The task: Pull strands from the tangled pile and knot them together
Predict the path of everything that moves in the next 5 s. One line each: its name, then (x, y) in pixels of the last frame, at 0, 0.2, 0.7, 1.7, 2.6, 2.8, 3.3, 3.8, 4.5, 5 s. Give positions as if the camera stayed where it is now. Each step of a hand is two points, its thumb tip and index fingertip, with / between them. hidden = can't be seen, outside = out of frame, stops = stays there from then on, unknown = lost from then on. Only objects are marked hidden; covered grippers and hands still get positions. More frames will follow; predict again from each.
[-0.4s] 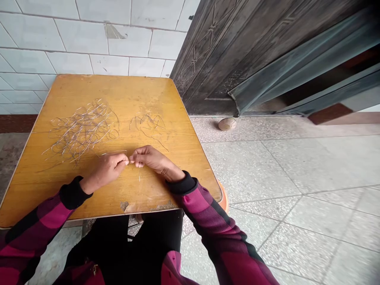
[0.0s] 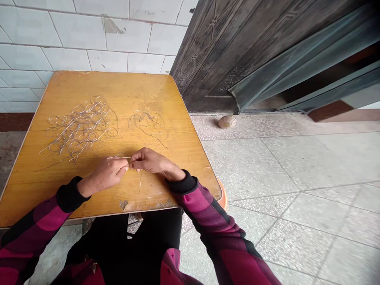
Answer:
thin silvery wire strand: (130, 161) (130, 159) (128, 153) (127, 152) (123, 150) (124, 150) (128, 149) (133, 145) (143, 154) (143, 154)
left hand: (125, 166)/(122, 173) (125, 165)/(122, 173) (122, 155)/(118, 162) (125, 154)/(121, 161) (117, 150)/(121, 151) (117, 149)/(123, 145) (120, 156)/(128, 150) (119, 149)/(121, 148) (113, 151)/(115, 148) (115, 153)/(116, 151)
right hand: (132, 166)/(134, 170) (132, 166)/(132, 170) (133, 153)/(131, 150) (130, 149)/(129, 148) (125, 154)/(124, 155) (125, 153)/(125, 153) (129, 148)/(129, 149) (138, 145)/(141, 151) (163, 138)/(164, 132) (147, 122)/(149, 119)

